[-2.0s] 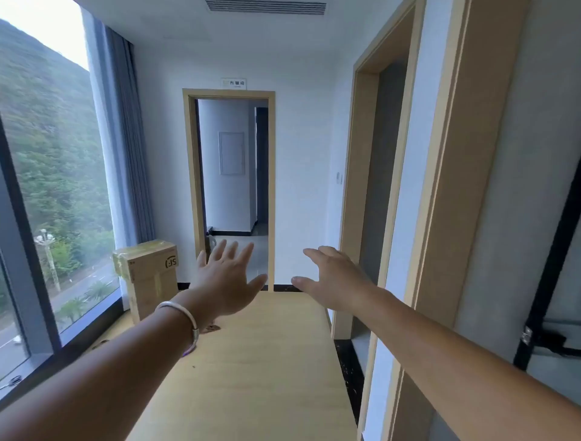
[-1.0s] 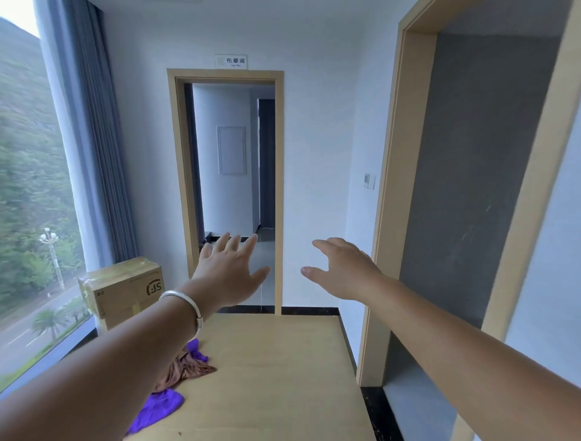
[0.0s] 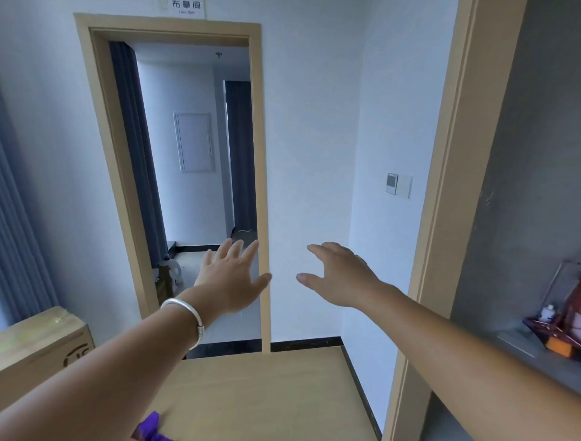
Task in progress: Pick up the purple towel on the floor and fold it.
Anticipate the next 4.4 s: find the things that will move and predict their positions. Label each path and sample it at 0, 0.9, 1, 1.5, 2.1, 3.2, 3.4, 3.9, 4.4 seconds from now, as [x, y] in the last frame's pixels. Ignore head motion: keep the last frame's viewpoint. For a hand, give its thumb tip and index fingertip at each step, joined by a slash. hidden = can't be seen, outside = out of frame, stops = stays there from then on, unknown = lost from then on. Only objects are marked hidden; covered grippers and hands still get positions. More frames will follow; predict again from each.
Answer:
left hand: [270, 270]/[256, 235] [285, 218]/[276, 203] [284, 216]/[275, 202] [262, 196]/[255, 185] [200, 208]/[189, 199] [91, 366]/[62, 385] [95, 409]/[69, 435] outside outside
right hand: [298, 271]/[310, 243] [299, 218]/[303, 207] [298, 215]/[302, 204] [271, 196]/[275, 188] [210, 204]/[207, 197] [105, 334]/[88, 337] [94, 370]/[75, 375] outside outside

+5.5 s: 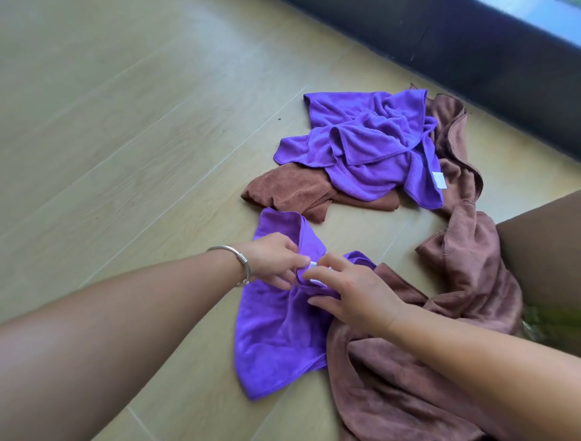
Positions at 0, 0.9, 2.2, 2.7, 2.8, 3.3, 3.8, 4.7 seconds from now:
purple towel: [283, 314] [292, 320] hidden hidden hidden hidden hidden outside
left hand: [311, 257]/[302, 265] [330, 255]/[326, 238] unknown
right hand: [312, 303]/[307, 282] [319, 262]/[316, 257] unknown

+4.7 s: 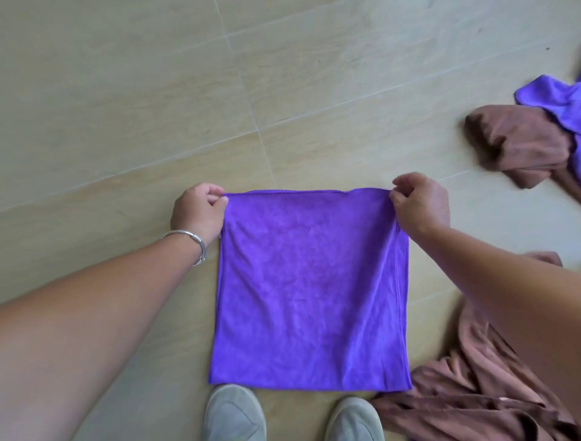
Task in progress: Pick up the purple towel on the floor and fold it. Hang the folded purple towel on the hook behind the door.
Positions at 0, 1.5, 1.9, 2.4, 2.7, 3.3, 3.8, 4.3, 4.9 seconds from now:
purple towel: [310, 289] [309, 287] [285, 333] hidden hidden hidden hidden hidden hidden
left hand: [223, 197]/[223, 194] [216, 389]/[217, 381] [84, 410]/[88, 397] unknown
right hand: [397, 193]/[394, 182] [397, 406]/[394, 403] [495, 383]/[501, 381] unknown

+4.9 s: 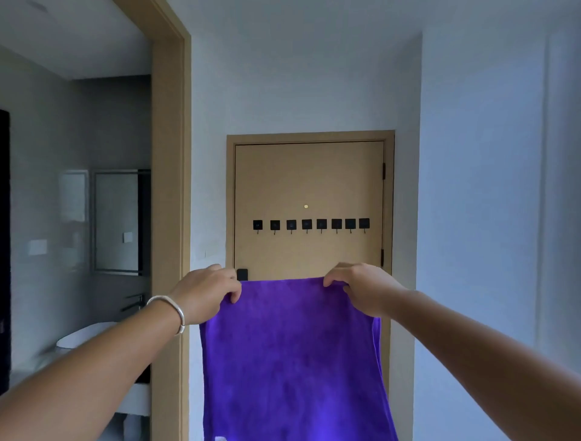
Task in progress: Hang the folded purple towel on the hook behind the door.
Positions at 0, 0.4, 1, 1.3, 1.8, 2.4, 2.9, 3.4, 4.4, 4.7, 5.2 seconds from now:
purple towel: [295, 362] [271, 312] [270, 272] [268, 266] [254, 253] [251, 246] [257, 248] [255, 248] [254, 240] stops
left hand: [208, 290]/[233, 298] [228, 269]/[239, 274] [239, 247]/[254, 249] [241, 246]/[257, 245] [237, 235]/[250, 232] [238, 230]/[246, 226] [243, 233]/[250, 228] [249, 243]/[253, 243] [255, 240]/[252, 236] [260, 246]/[256, 236] [285, 259]/[290, 252]
right hand: [348, 284]/[322, 284] [313, 263]/[296, 262] [292, 243]/[289, 245] [290, 242]/[281, 243] [274, 232]/[266, 233] [266, 227]/[260, 226] [267, 229]/[264, 229] [262, 238]/[261, 237] [257, 249]/[259, 240] [260, 265]/[268, 255] [291, 255]/[301, 242]

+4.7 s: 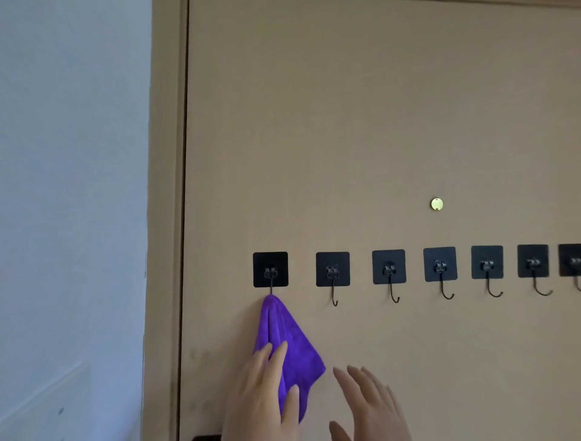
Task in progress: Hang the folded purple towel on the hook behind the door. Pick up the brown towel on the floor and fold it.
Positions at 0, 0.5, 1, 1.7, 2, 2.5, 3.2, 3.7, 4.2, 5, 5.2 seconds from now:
left hand: [302, 375]/[286, 328] outside/[487, 432] unknown
right hand: outside/[336, 412] outside unknown

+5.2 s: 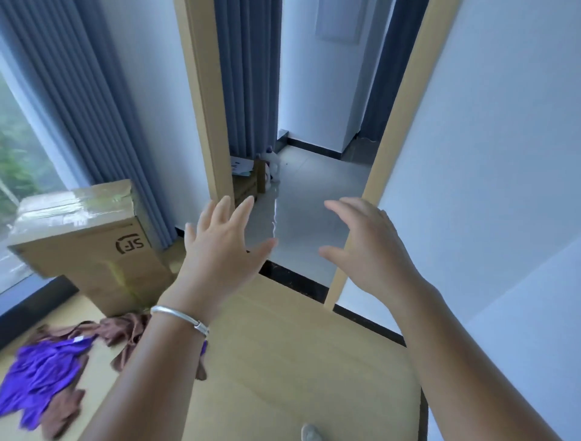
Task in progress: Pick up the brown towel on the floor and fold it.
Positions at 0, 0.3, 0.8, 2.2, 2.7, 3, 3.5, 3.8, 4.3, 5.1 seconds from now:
brown towel: [132, 344] [132, 344] [132, 344] [132, 344] [132, 344] [160, 342] [158, 339] [155, 340] [146, 348] [71, 377]
left hand: [274, 234]/[249, 191] [235, 219]/[199, 189] [146, 243]/[101, 230] [141, 318]/[132, 321] [172, 333]/[167, 331] [177, 337]/[169, 336] [162, 330]/[163, 330] [155, 336]/[157, 337] [125, 362]/[127, 360] [1, 438]/[11, 434]
right hand: [322, 245]/[327, 199] [292, 221]/[285, 185] [204, 224]/[187, 199] [158, 293]/[149, 296] [175, 318]/[170, 321] [181, 323]/[177, 325] [172, 325]/[173, 326] [175, 324]/[175, 325] [159, 322]/[157, 323] [61, 335]/[58, 335]

